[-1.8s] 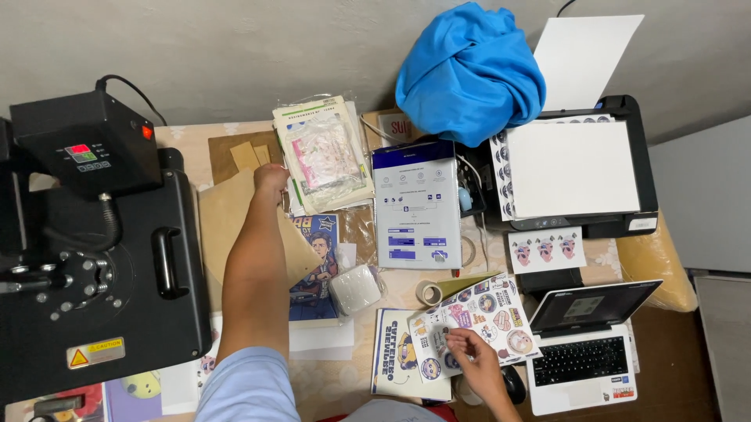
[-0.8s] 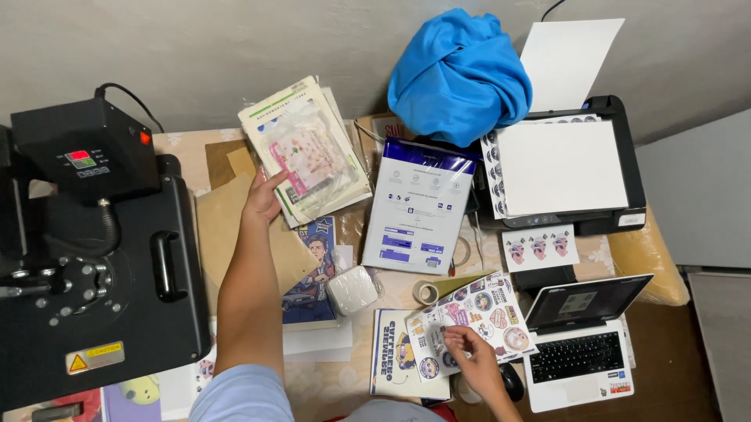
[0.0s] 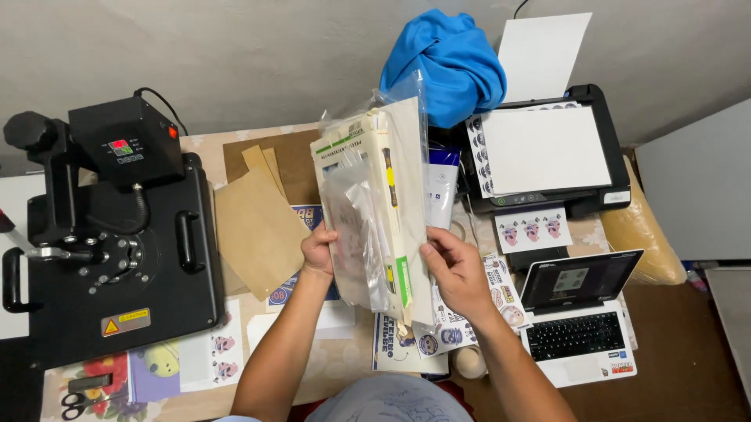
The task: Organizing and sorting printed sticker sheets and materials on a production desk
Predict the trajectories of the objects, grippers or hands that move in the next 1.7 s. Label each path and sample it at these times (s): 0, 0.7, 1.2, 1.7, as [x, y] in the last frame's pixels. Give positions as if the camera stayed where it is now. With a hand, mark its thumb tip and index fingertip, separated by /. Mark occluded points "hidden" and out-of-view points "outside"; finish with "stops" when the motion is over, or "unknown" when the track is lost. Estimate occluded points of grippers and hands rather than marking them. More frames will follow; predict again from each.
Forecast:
stack of plastic-wrapped paper packs: [366, 217] [320, 260] [392, 241] [379, 252]
white paper in clear plastic sleeve: [411, 176] [360, 250] [442, 208] [441, 232]
left hand: [338, 237]/[342, 203] [356, 226]/[399, 237] [364, 251]/[366, 222] [353, 257]/[350, 234]
right hand: [426, 248]/[415, 233] [342, 411]/[341, 350] [450, 277]/[443, 246] [473, 264]/[463, 241]

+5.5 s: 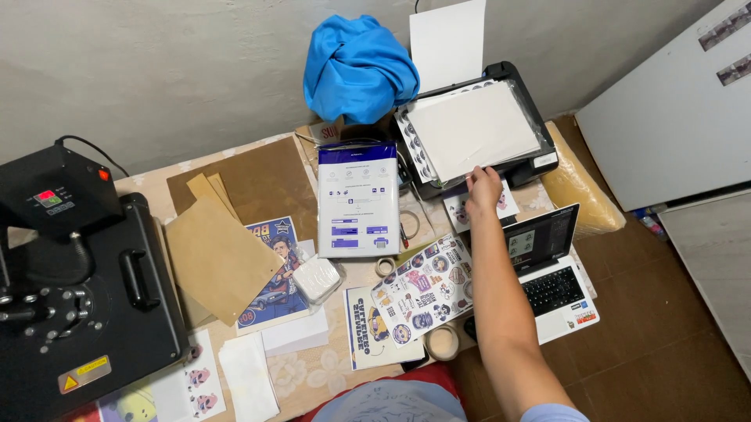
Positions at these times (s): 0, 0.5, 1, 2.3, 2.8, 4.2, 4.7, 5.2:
large tan sheet: [222, 258] [222, 258] [222, 258] [218, 238] [272, 201] [271, 209] stops
right hand: [477, 165]/[490, 168] [470, 175]/[486, 166] [405, 272]/[408, 260] [373, 340]/[372, 333] [403, 290]/[405, 279] [420, 250]/[417, 247] [427, 355]/[424, 349] [405, 390]/[408, 395]

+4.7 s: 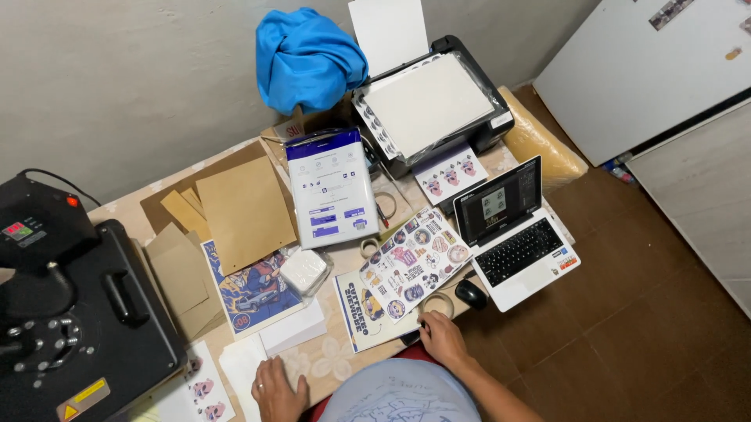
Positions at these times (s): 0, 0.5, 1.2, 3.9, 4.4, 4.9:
blue cartoon poster: [255, 288] [255, 288] [255, 288] [271, 295] [294, 306] [351, 313]
left hand: [301, 373]/[276, 352] [296, 374]/[270, 353] [310, 302]/[277, 275] unknown
right hand: [421, 327]/[418, 322] [405, 364]/[409, 368] [395, 375]/[397, 379] [299, 307]/[301, 310] [337, 307]/[338, 310] [409, 366]/[415, 365]

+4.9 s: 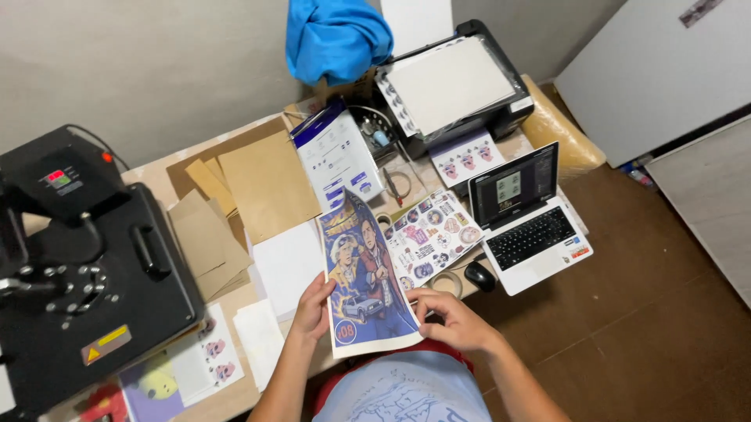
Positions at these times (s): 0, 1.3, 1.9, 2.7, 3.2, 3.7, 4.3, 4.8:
blue cartoon poster: [364, 275] [458, 73] [458, 80] stops
colorful sticker sheets: [432, 237] [432, 237] [432, 237] [422, 240] [426, 236] [436, 223] [411, 226] [389, 234]
stack of prints with cartoon dog: [377, 285] [377, 285] [377, 285] [380, 280] [373, 277] [356, 279] hidden hidden
left hand: [332, 280]/[342, 267] [407, 208]/[404, 198] [349, 314]/[353, 308] [368, 293]/[351, 291] [350, 286]/[348, 283] [334, 296]/[314, 286] [364, 238]/[374, 228] [347, 240]/[356, 232]
right hand: [417, 326]/[424, 326] [460, 107]/[471, 90] [425, 237]/[420, 224] [432, 274]/[446, 258] [443, 246]/[449, 240] [461, 242]/[464, 228] [467, 221]/[475, 203] [421, 249]/[426, 223]

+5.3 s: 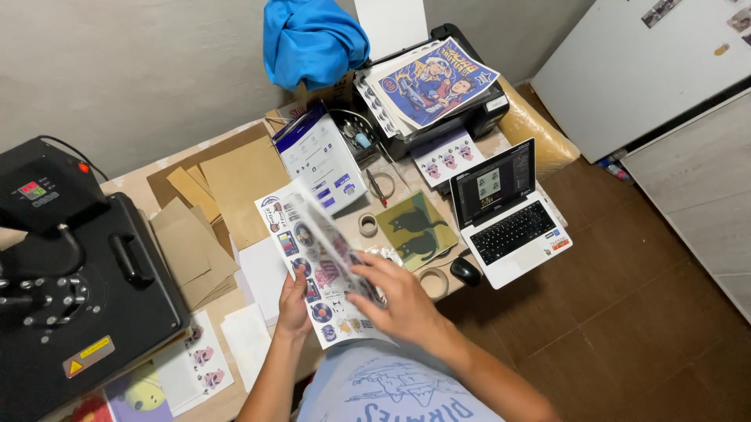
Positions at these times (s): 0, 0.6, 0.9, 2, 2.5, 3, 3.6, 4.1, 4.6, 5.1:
colorful sticker sheets: [323, 267] [171, 326] [178, 301] [319, 280] [311, 246] stops
stack of prints with cartoon dog: hidden [344, 287] [344, 287] [355, 232] [344, 234] [359, 250] [365, 258] [380, 260] [367, 270] [314, 296]
left hand: [296, 269]/[307, 258] [201, 300]/[199, 288] [209, 289]/[200, 283] [303, 277]/[293, 274] [293, 246]/[308, 235] [311, 255]/[325, 247] [316, 259]/[337, 248] [309, 270]/[336, 247] [330, 292]/[335, 247] [293, 308]/[287, 298]
right hand: [350, 298]/[353, 269] [376, 315]/[372, 304] [396, 318]/[404, 301] [399, 257]/[404, 243] [393, 264]/[408, 237] [400, 251]/[417, 218] [405, 260]/[406, 234] [402, 259]/[408, 233] [409, 268]/[428, 235] [368, 304]/[367, 282]

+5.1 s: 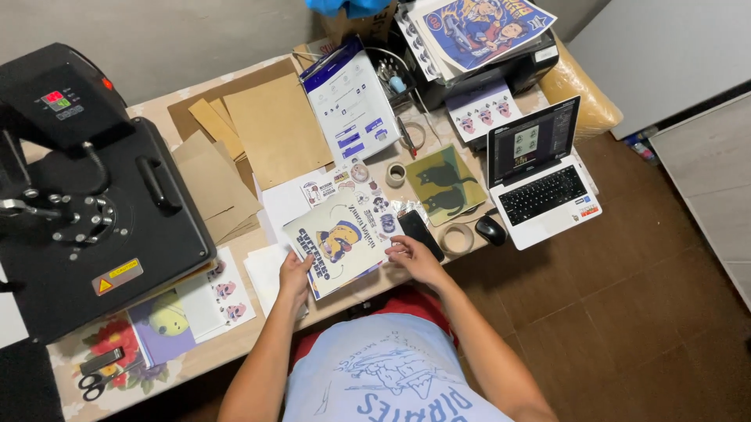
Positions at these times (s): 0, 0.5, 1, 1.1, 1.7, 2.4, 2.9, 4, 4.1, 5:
colorful sticker sheets: [350, 193] [350, 193] [350, 193] [350, 193] [328, 179] [357, 181] stops
stack of prints with cartoon dog: [337, 241] [356, 229] [359, 231] [359, 229] [355, 228] [379, 225] stops
narrow stack of white paper: [265, 277] [265, 277] [265, 277] [265, 277] [265, 277] [265, 277] [262, 286] [294, 262] [309, 252] [315, 250]
left hand: [314, 253]/[307, 243] [332, 239]/[323, 233] [338, 236]/[322, 235] [338, 236]/[331, 233] [328, 239]/[323, 230] [297, 276]/[252, 287] [281, 275]/[253, 292] [306, 254]/[296, 258] [317, 246]/[307, 251] [319, 250]/[307, 252]
right hand: [391, 254]/[391, 233] [395, 226]/[394, 218] [388, 222]/[386, 210] [387, 222]/[386, 211] [373, 218]/[379, 199] [391, 223]/[403, 202] [305, 286]/[309, 270] [311, 263]/[317, 255] [325, 253]/[330, 247] [335, 250]/[346, 242]

